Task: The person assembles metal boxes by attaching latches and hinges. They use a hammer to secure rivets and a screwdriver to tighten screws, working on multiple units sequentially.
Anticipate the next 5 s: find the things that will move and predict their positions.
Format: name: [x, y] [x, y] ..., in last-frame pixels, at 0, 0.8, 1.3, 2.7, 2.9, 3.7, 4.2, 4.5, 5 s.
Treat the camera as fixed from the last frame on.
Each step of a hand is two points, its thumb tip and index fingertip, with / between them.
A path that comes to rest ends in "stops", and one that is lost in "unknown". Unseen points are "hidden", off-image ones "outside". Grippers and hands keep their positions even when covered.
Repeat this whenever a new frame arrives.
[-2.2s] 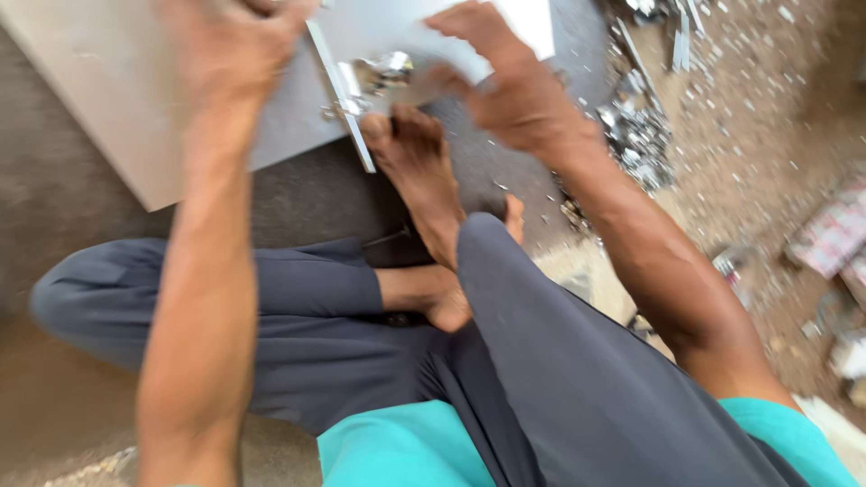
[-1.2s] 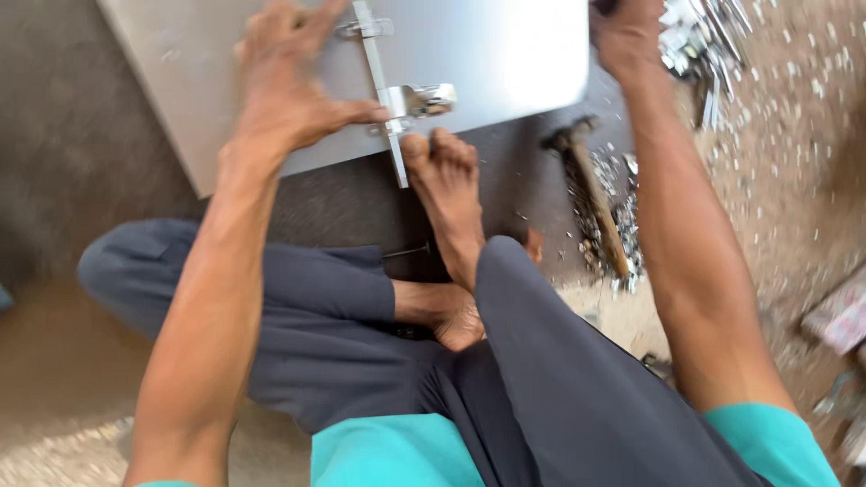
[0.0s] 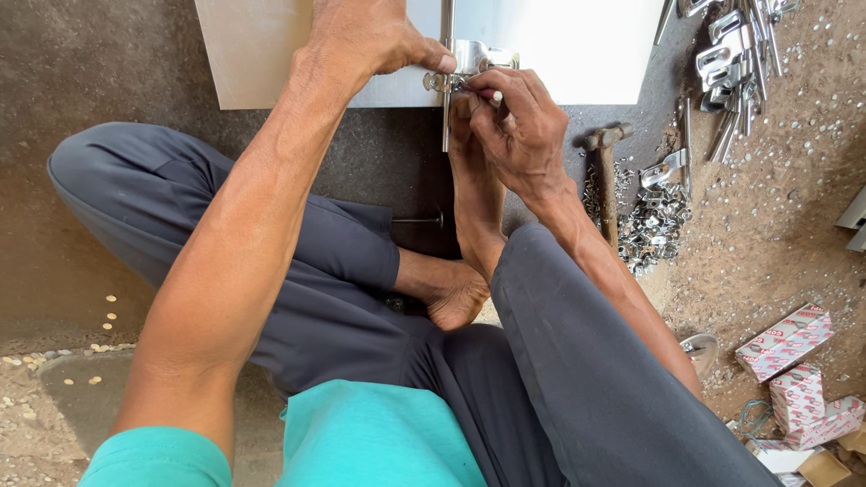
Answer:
sliding latch bolt with hasp: [456, 61] [455, 56] [445, 48] [449, 54] [454, 78] [454, 78] [454, 78] [456, 74] [377, 154]
maroon marking pen: [484, 95] [462, 93] hidden [529, 69] [516, 88] [524, 93] [519, 65] [559, 115] [538, 126]
steel bolt guide bracket: [445, 82] [443, 82] [444, 81] [438, 76] [451, 87] hidden hidden [450, 87] [397, 128]
small steel latch staple: hidden hidden hidden hidden [475, 70] [498, 65] [496, 69] [497, 75] [505, 72]
left hand: [450, 67]/[406, 32] [453, 69]/[407, 32] [447, 65]/[405, 8] [447, 58]/outside [446, 37]/outside [482, 79]/[489, 44] [478, 80]/[487, 47] [482, 69]/outside [405, 194]/[438, 153]
right hand: [477, 95]/[476, 79] [457, 91]/[451, 77] outside [536, 73]/[519, 71] [503, 92]/[489, 87] [516, 93]/[514, 77] [516, 68]/[514, 53] [551, 141]/[557, 119] [509, 86]/[526, 61]

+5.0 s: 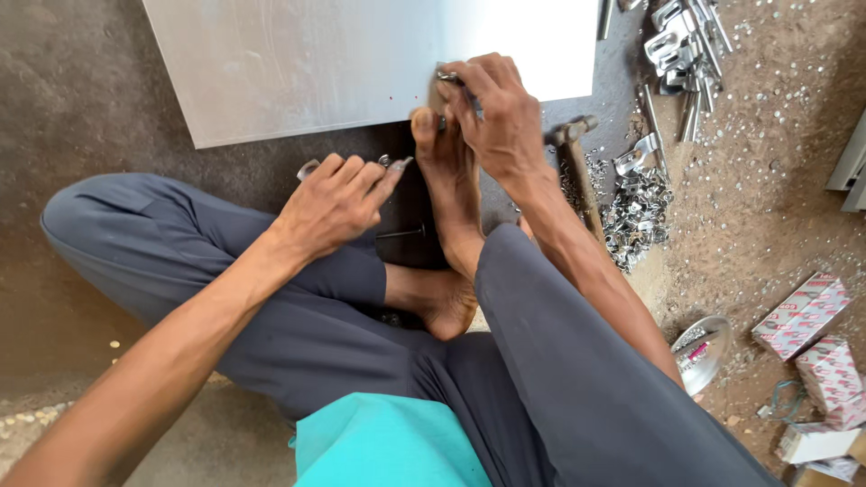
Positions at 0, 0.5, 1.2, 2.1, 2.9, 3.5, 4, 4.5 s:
sheet metal door panel: [372, 57] [351, 49] [378, 74] [287, 101] stops
sliding latch bolt with hasp: [332, 169] [349, 159] stops
maroon marking pen: [491, 124] [474, 135] stops
wooden-handled hammer: [583, 179] hidden hidden [561, 171] [522, 150] [534, 154] [520, 125] [631, 135]
steel hole punch: hidden hidden hidden [367, 77] [374, 91] [372, 105] [380, 79] [388, 56]
steel bolt guide bracket: [353, 142] [317, 177] stops
small steel latch staple: [448, 78] [475, 91] [505, 104] stops
left hand: [376, 207]/[399, 162] [265, 100]/[294, 112] [301, 119]/[318, 112] [380, 90]/[377, 59] [380, 85]/[389, 81] [412, 80]/[410, 79] [343, 17]/[348, 31] [426, 34]/[405, 57]
right hand: [456, 91]/[468, 65] [538, 92]/[523, 98] [557, 68]/[544, 73] [570, 250]/[575, 214] [538, 217]/[537, 191] [559, 219]/[559, 206] [534, 185]/[534, 171] [616, 186]/[602, 174]

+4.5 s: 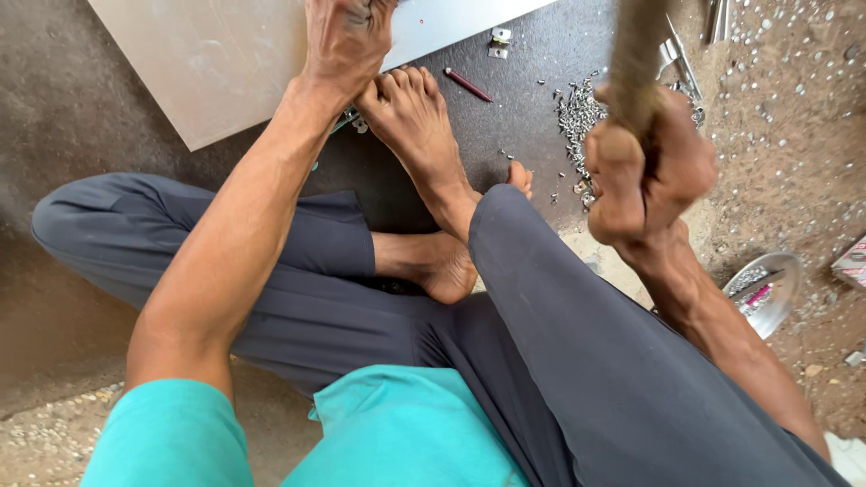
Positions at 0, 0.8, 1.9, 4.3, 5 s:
wooden-handled hammer: [636, 61] [533, 60] [626, 11] [460, 26] [511, 170]
steel hole punch: [357, 16] [377, 23] outside outside hidden
left hand: outside/[376, 14] outside outside outside [330, 165]/[333, 150]
right hand: [609, 127]/[597, 115] [549, 122]/[549, 102] [574, 17]/[592, 38] [521, 87]/[521, 70] [566, 171]/[580, 146]

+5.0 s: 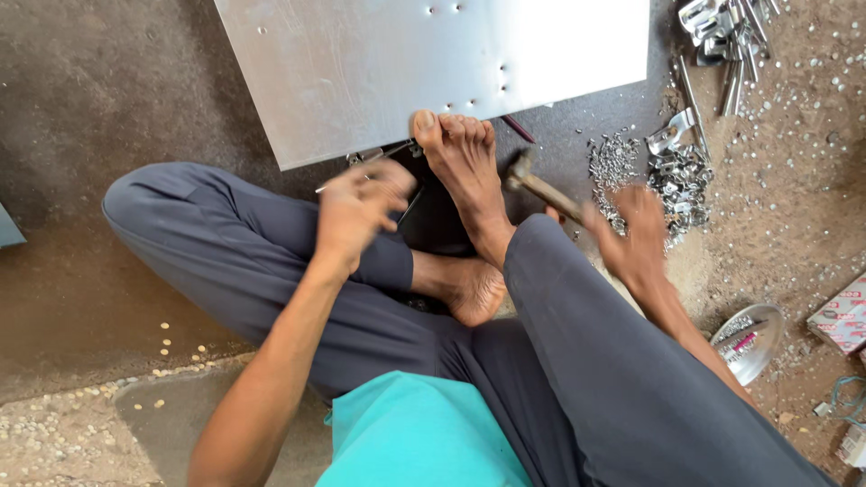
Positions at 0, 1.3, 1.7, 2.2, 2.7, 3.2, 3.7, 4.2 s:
sheet metal door panel: [430, 57] [430, 57] [430, 57] [430, 57] [430, 57] [430, 57] outside outside
steel bolt guide bracket: hidden [280, 162] [442, 122] [441, 124] [457, 127] [461, 35] [465, 25] hidden
left hand: [390, 174]/[389, 163] [293, 175]/[286, 145] [442, 145]/[442, 126] [443, 146]/[442, 125] [444, 142]/[450, 120] [439, 31]/[438, 26] [300, 70]/[296, 69] [543, 44]/[579, 49]
right hand: [592, 208]/[604, 188] [614, 155]/[611, 146] [543, 134]/[541, 131] [477, 128]/[478, 114] [473, 118]/[472, 109] [478, 25]/[482, 17] [450, 76]/[459, 24] outside

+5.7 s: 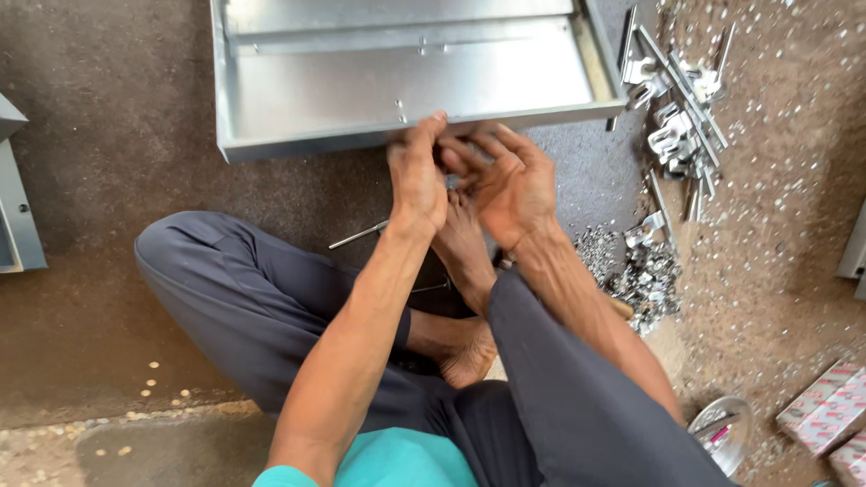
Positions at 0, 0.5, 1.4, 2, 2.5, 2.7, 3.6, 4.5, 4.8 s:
sheet metal door panel: [413, 65] [389, 23] [371, 101] [380, 117] [373, 126] [376, 113] [411, 74] [439, 86] [447, 93]
wooden-handled hammer: [595, 298] [595, 298] [595, 298] [514, 182] [584, 227] [548, 139] [569, 81] [528, 142] [514, 163]
rectangular steel anvil block: hidden [441, 97] hidden hidden hidden hidden [464, 128] stops
left hand: [437, 115]/[440, 129] outside/[409, 22] [401, 150]/[397, 142] [415, 146]/[414, 140] [412, 153]/[391, 128] [411, 145]/[390, 119] [445, 125]/[434, 120] [435, 139]/[412, 116] [434, 145]/[401, 124]
right hand: [499, 133]/[465, 140] [408, 123]/[461, 85] [536, 200]/[541, 190] [533, 254]/[534, 246] [522, 236]/[523, 245] [538, 216]/[539, 233] [521, 117]/[549, 115] [483, 224]/[485, 212] [482, 230]/[477, 223]

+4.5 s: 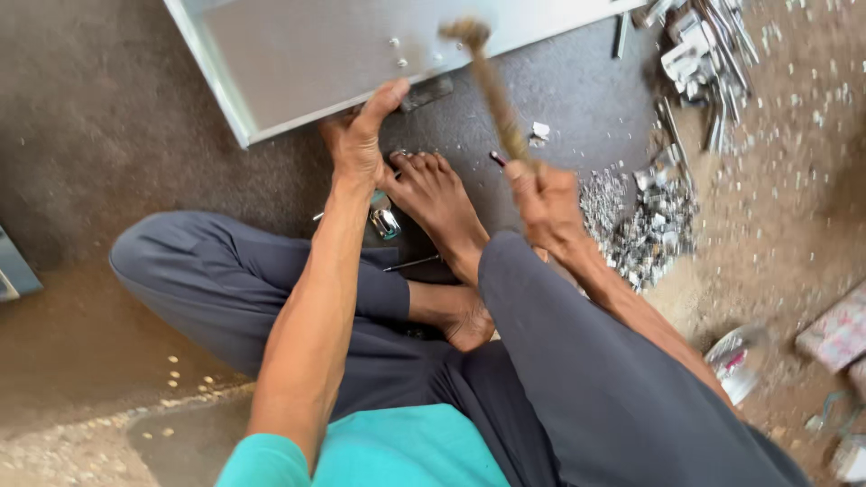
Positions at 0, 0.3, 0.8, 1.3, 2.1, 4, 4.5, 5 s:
sheet metal door panel: [372, 43] [386, 51] [371, 57] [371, 57] [371, 57] hidden outside outside
wooden-handled hammer: [495, 101] [489, 125] [637, 116] [709, 168] stops
small steel latch staple: [539, 134] [539, 134] [535, 143] [538, 151] [571, 156] [506, 42] [500, 34] [492, 21]
left hand: [400, 92]/[372, 66] [400, 99]/[362, 75] [528, 150]/[528, 132] [515, 158]/[516, 138] [544, 165]/[545, 153] unknown
right hand: [467, 184]/[469, 170] [468, 189]/[463, 180] [612, 159]/[628, 151] [596, 186]/[599, 177] [565, 178]/[565, 171] [500, 44]/[500, 18] outside outside

